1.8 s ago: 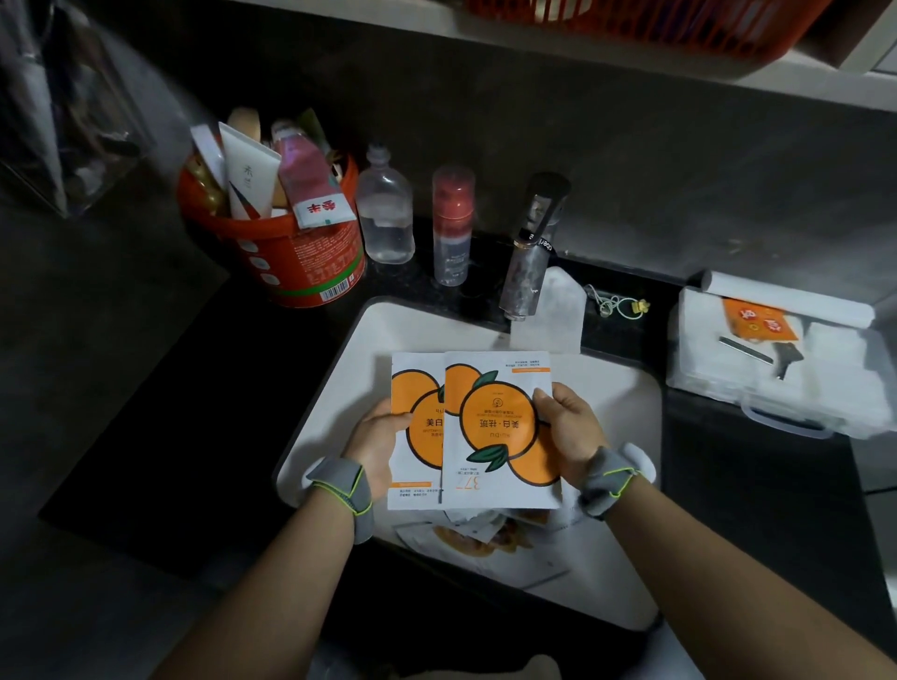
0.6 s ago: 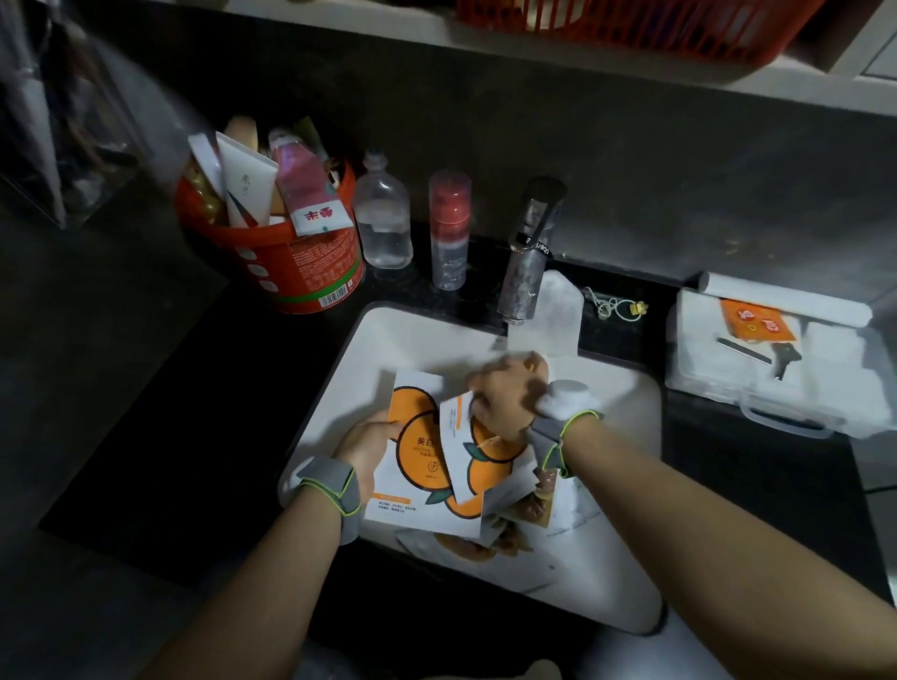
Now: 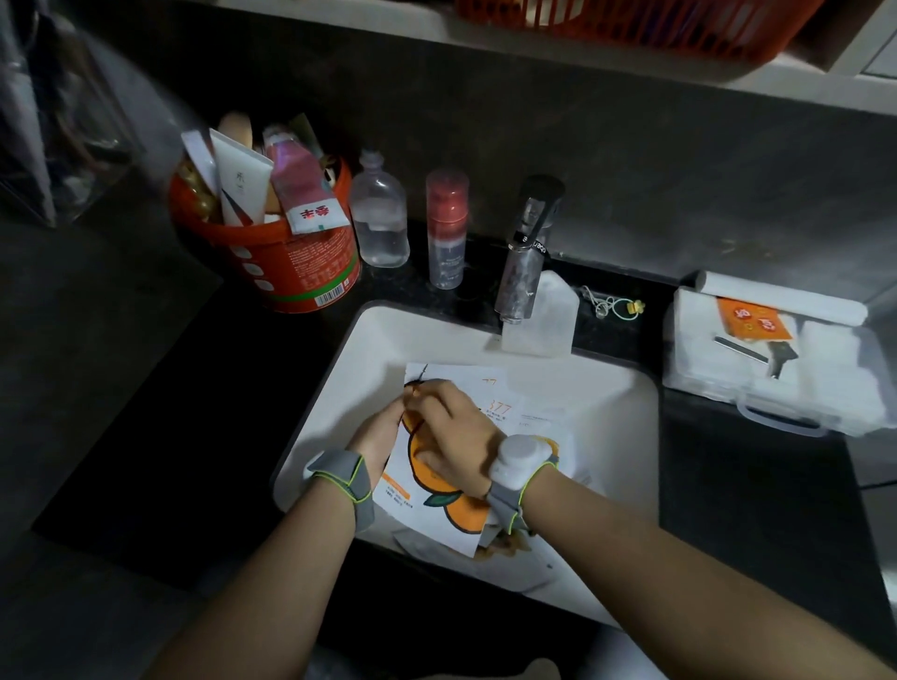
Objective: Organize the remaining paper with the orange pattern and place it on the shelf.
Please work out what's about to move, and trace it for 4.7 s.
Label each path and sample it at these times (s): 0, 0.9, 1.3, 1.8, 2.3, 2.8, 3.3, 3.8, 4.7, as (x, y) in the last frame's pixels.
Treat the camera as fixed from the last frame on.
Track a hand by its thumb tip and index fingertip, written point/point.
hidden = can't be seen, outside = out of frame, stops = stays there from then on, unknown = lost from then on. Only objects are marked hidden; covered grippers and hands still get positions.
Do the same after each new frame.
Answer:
stack of orange-print sachets: (404, 480) (406, 440) (395, 443) (394, 442) (401, 441) (402, 441) (403, 445) (416, 430) (412, 428)
orange-print sachet: (448, 474) (423, 449) (412, 449) (412, 449) (418, 447) (418, 448) hidden hidden hidden
orange-print sachet: hidden (508, 451) (493, 462) (489, 459) (498, 456) (510, 428) (457, 400) (430, 421) (424, 424)
orange-print sachet: hidden hidden hidden hidden hidden (504, 501) (504, 501) (504, 501) (495, 463)
left hand: (415, 393)/(427, 403) (388, 405)/(396, 410) (375, 404)/(384, 404) (374, 406)/(376, 408) (382, 405)/(386, 402) (378, 406)/(387, 406) (378, 402)/(380, 400) (392, 390)/(391, 386) (393, 401)/(392, 390)
right hand: (425, 451)/(411, 403) (519, 463)/(527, 440) (481, 485)/(504, 468) (478, 477)/(495, 464) (521, 457)/(520, 456) (558, 389)/(552, 395) (521, 387)/(515, 396) (493, 432)/(482, 437) (517, 455)/(517, 443)

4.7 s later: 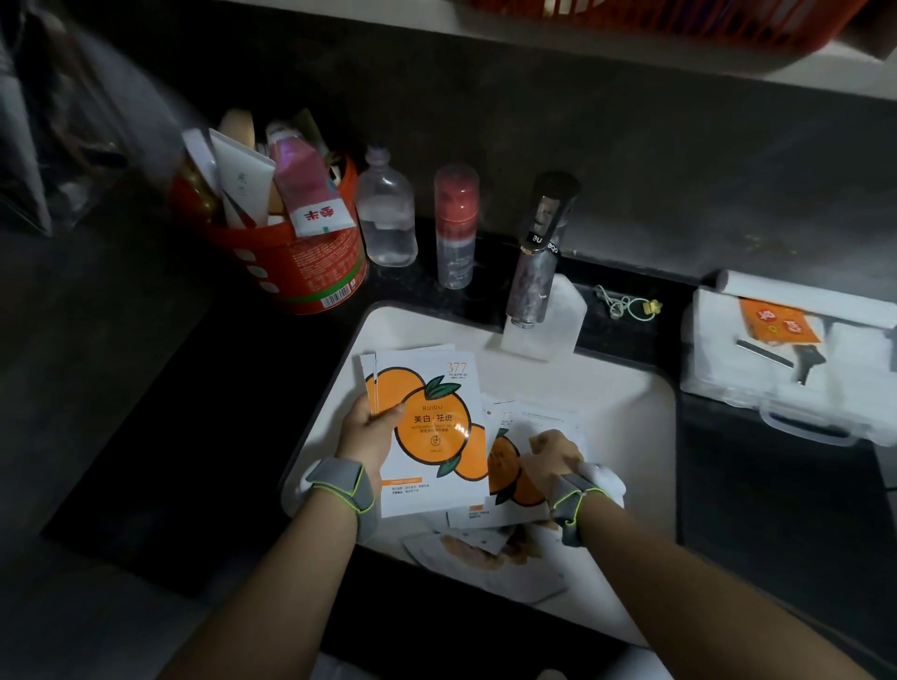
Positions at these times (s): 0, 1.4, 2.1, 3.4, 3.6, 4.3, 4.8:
stack of orange-print sachets: (421, 432) (416, 444) (447, 449) (419, 451) (422, 452) (482, 473) (557, 471)
orange-print sachet: (506, 470) (549, 445) (455, 461) (425, 454) (426, 459) hidden hidden
orange-print sachet: hidden hidden (534, 470) (549, 429) (536, 418) (488, 469) (559, 470)
left hand: (401, 405)/(400, 393) (393, 415)/(389, 402) (438, 419)/(425, 407) (402, 418)/(385, 410) (405, 422)/(392, 408) (471, 431)/(456, 416) (535, 444)/(528, 417)
right hand: (527, 459)/(527, 446) (595, 412)/(590, 416) (518, 432)/(510, 446) (590, 435)/(577, 425) (572, 430)/(561, 425) (503, 483)/(527, 428) (578, 485)/(599, 443)

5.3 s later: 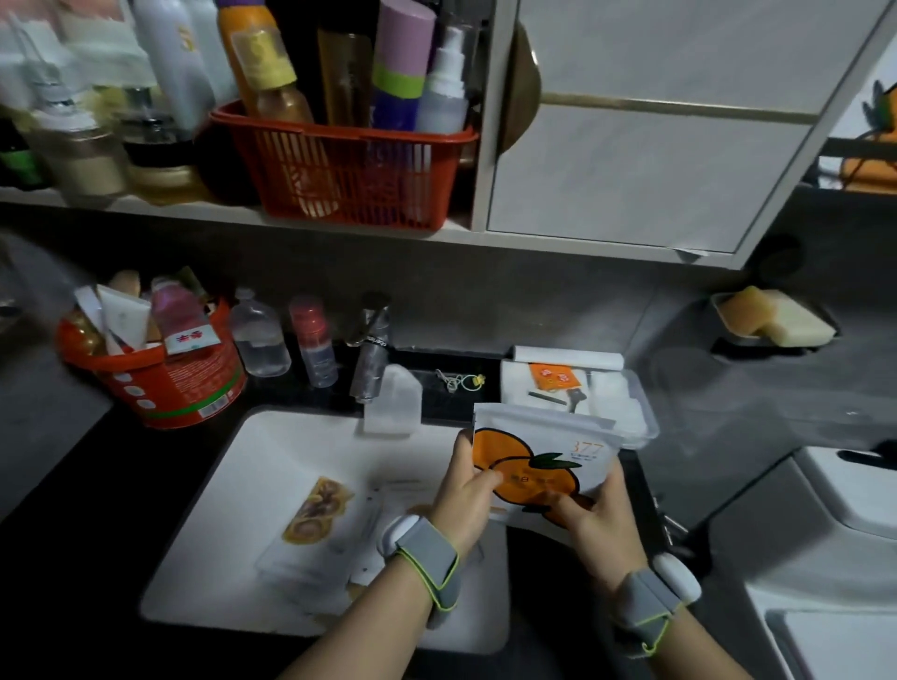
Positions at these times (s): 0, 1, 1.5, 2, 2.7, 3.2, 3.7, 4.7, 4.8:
stack of orange-print sachets: (540, 470) (563, 510) (639, 479) (734, 439) outside outside outside outside outside
orange-print sachet: (540, 470) (563, 510) (641, 480) (738, 441) outside outside outside outside outside
left hand: (500, 467)/(500, 430) (542, 509)/(532, 481) (616, 496)/(615, 467) (637, 403)/(646, 368) (880, 216)/(881, 146) outside (891, 87)/outside outside outside
right hand: (544, 496)/(566, 444) (583, 544)/(596, 503) (655, 515)/(655, 475) (787, 460)/(780, 417) outside outside outside outside outside

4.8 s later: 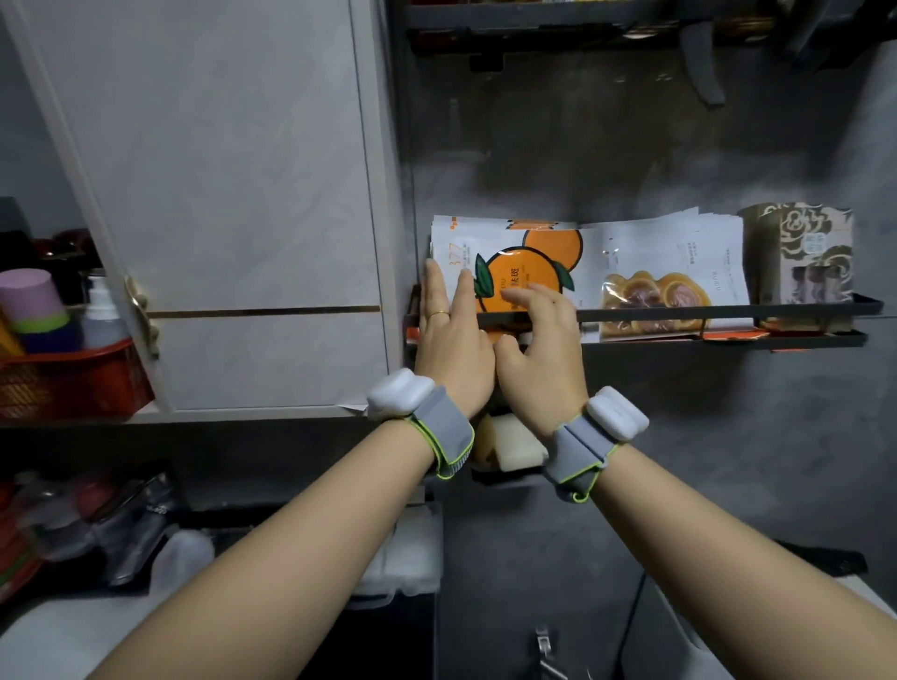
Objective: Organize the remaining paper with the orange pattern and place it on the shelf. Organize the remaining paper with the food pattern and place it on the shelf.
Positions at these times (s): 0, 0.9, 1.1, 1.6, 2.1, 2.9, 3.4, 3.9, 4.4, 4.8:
stack of food-print sachets: outside outside outside outside outside outside (60, 676) outside outside outside
left hand: (469, 325)/(461, 257) (107, 602)/(122, 550) (69, 646)/(90, 599) outside outside outside outside outside outside outside
right hand: (505, 335)/(501, 291) (158, 597)/(178, 567) (151, 651)/(174, 625) outside outside outside outside outside outside outside

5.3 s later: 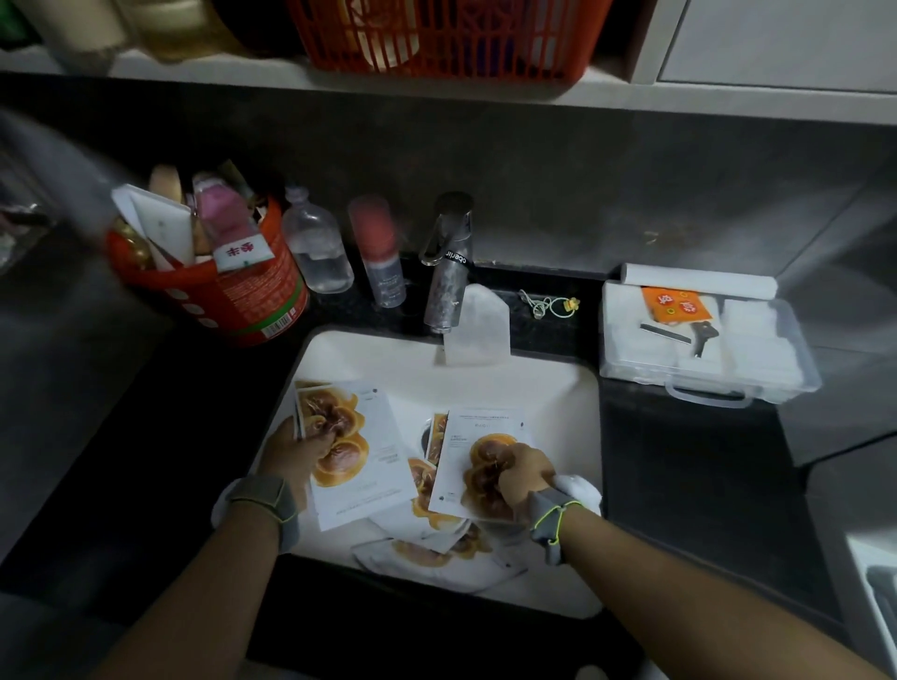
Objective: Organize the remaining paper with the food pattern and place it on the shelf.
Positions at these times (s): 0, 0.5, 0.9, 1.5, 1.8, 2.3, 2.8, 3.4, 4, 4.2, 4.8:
stack of food-print sachets: (353, 451) (358, 455) (366, 452) (364, 452) (367, 448) (366, 450) (347, 407) (353, 445) (365, 463) (388, 467) (382, 469)
food-print sachet: (437, 564) (437, 564) (437, 564) (420, 563) (434, 564) (448, 564) (395, 472) (403, 447) (418, 456) (450, 440) (412, 462)
left hand: (335, 436)/(333, 418) (342, 439)/(338, 422) (347, 440)/(343, 426) (347, 437)/(343, 421) (348, 436)/(346, 415) (348, 438)/(347, 421) (344, 429)/(353, 423) (362, 437)/(372, 425) (364, 434)/(372, 424) (371, 432)/(380, 428) (390, 429)/(396, 430)
right hand: (506, 471)/(492, 465) (463, 521)/(454, 490) (448, 527)/(431, 514) (399, 568)/(386, 531) (408, 568)/(390, 530) (412, 553)/(398, 545) (422, 418)/(416, 415) (453, 404)/(450, 399) (461, 411)/(448, 405) (436, 422)/(418, 424) (384, 485)/(364, 484)

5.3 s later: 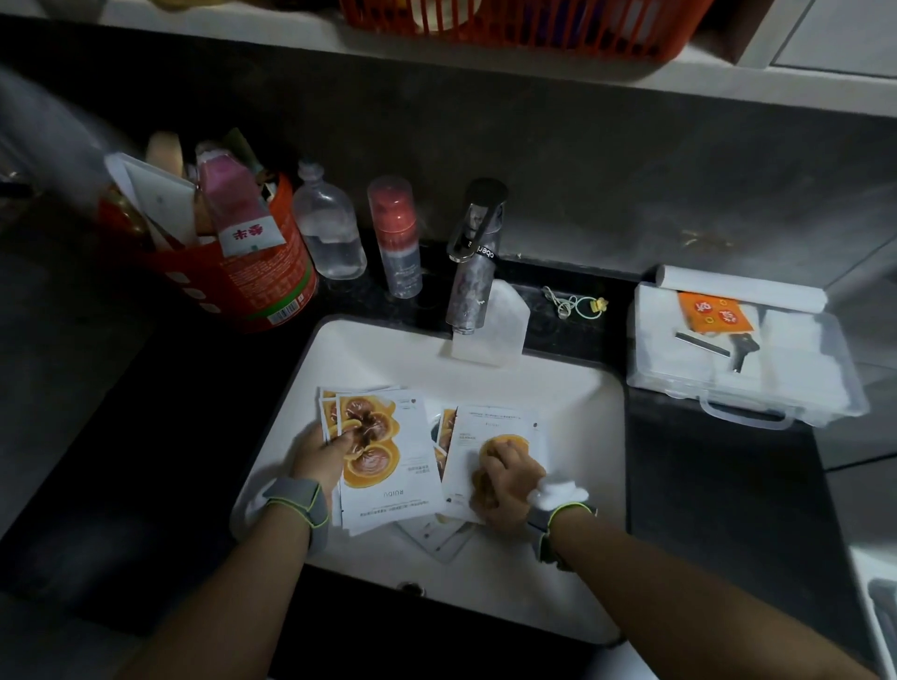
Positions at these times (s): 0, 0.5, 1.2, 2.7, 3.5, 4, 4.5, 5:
stack of food-print sachets: (376, 460) (379, 458) (377, 460) (416, 473) (368, 447) (372, 453) (367, 446) (366, 433)
food-print sachet: (489, 461) (491, 458) (491, 460) (426, 468) (376, 445) (379, 451) (372, 446) (371, 432)
food-print sachet: hidden hidden hidden hidden (451, 486) (459, 463) (467, 456) (460, 479)
left hand: (350, 436)/(353, 425) (356, 433)/(361, 426) (349, 440)/(356, 431) (421, 458)/(415, 432) (359, 442)/(356, 410) (360, 447)/(359, 416) (350, 446)/(349, 412) (353, 432)/(350, 407)
right hand: (481, 487)/(481, 456) (480, 494)/(489, 480) (495, 553)/(493, 517) (437, 400)/(433, 405) (452, 513)/(465, 472) (496, 438)/(486, 442) (494, 401)/(489, 403) (462, 412)/(456, 417)

